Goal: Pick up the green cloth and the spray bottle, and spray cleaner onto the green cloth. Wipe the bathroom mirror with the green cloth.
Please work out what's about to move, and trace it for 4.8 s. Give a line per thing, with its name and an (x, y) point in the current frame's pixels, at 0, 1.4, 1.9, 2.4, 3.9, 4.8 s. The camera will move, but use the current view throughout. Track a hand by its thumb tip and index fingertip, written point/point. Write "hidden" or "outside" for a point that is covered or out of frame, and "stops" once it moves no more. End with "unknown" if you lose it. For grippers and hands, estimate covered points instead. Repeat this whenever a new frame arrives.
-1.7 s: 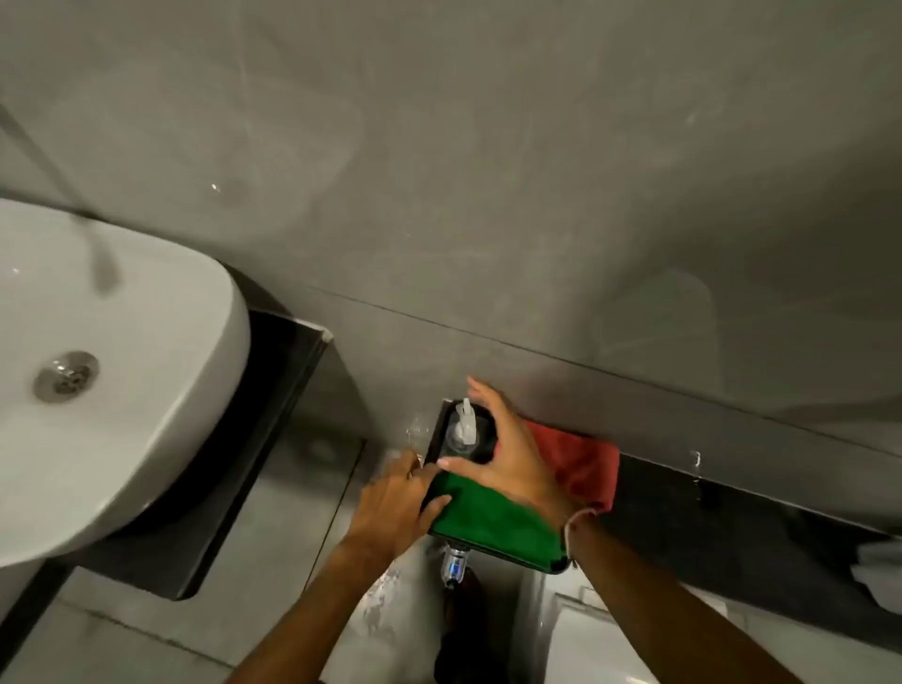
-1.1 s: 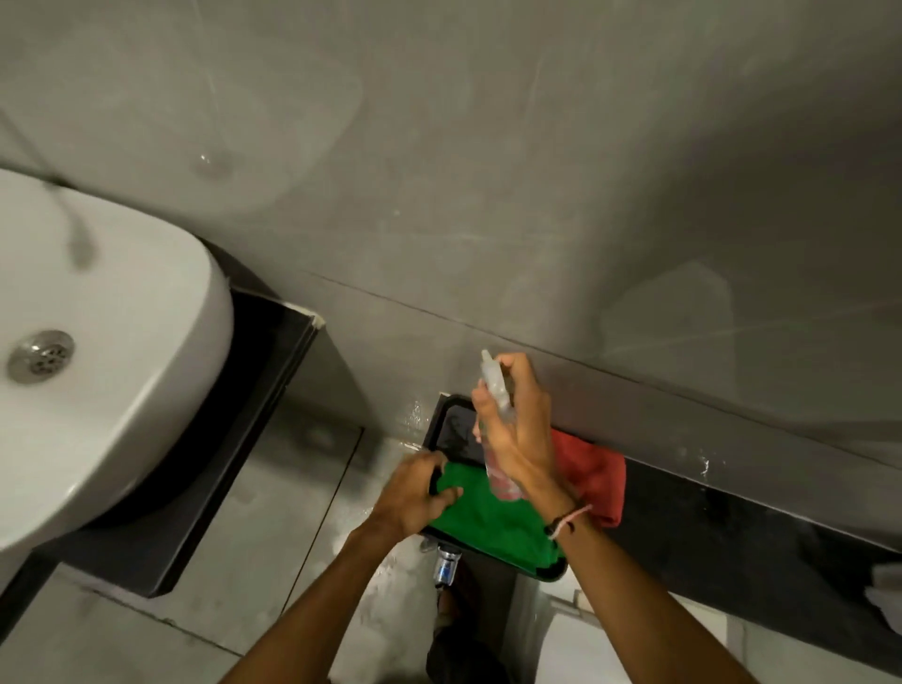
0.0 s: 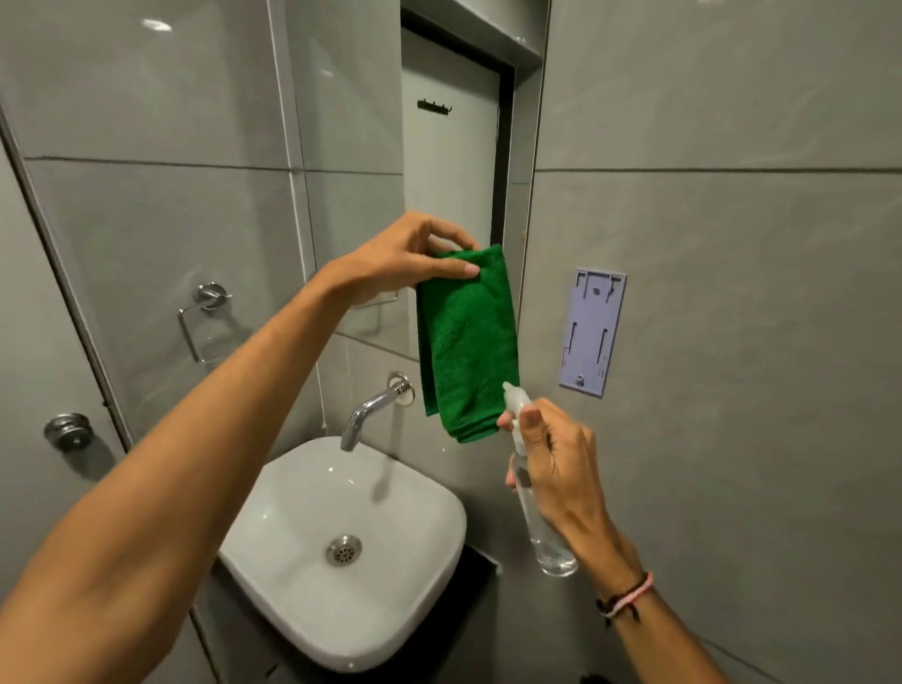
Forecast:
green cloth: (469, 343) (552, 557) (543, 368) (428, 165) (370, 302) (449, 331)
clear spray bottle: (537, 491) outside hidden hidden hidden hidden
left hand: (473, 268)/(479, 265) (552, 523)/(555, 518) (455, 215)/(495, 206) (312, 102)/(361, 83) (358, 281)/(340, 288) (450, 306)/(425, 310)
right hand: (533, 404)/(506, 439) (587, 681)/(614, 638) (532, 325)/(521, 296) (550, 58)/(582, 10) (441, 167)/(449, 137) outside

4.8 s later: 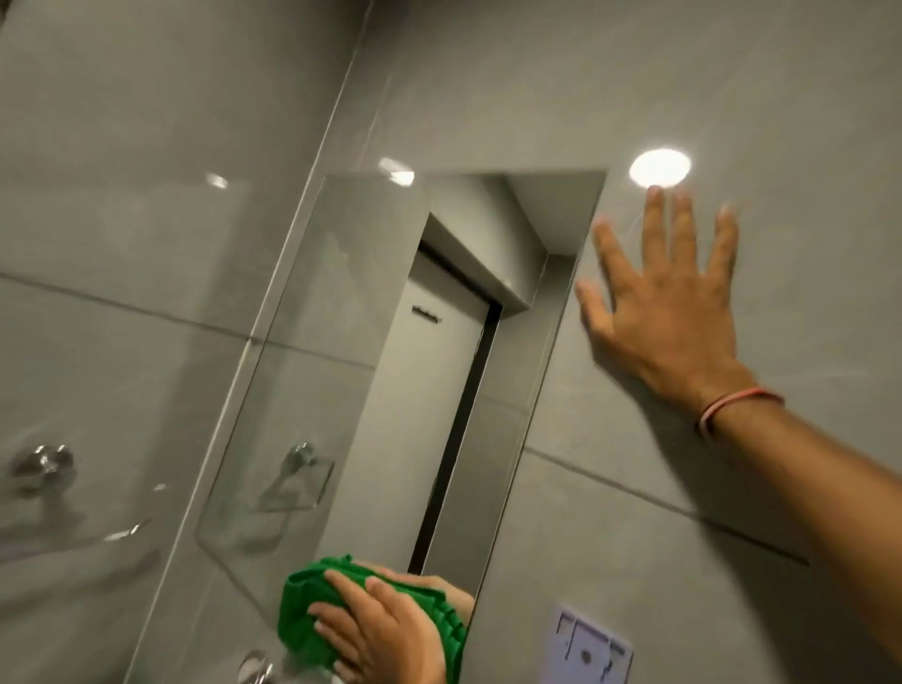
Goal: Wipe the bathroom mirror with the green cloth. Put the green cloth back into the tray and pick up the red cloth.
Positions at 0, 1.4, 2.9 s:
green cloth: (359, 618) outside hidden
left hand: (372, 578)/(336, 569) outside outside
right hand: (583, 278)/(609, 212) outside unknown

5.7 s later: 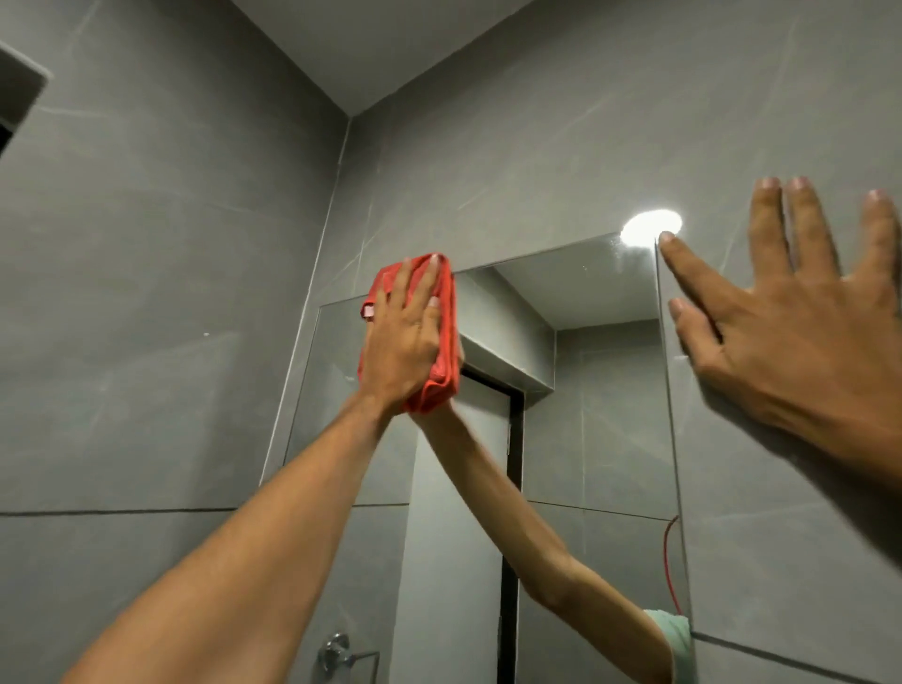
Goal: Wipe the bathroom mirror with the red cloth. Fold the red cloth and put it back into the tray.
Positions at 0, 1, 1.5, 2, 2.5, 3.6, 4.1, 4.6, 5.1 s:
red cloth: (417, 333) outside (593, 330) outside outside outside hidden hidden hidden
left hand: (429, 299)/(432, 259) outside (634, 311)/(622, 247) outside/(351, 683) outside unknown
right hand: (681, 293)/(684, 206) (673, 295)/(684, 212) (705, 328)/(700, 236) (708, 335)/(712, 246) (719, 327)/(714, 249) outside unknown

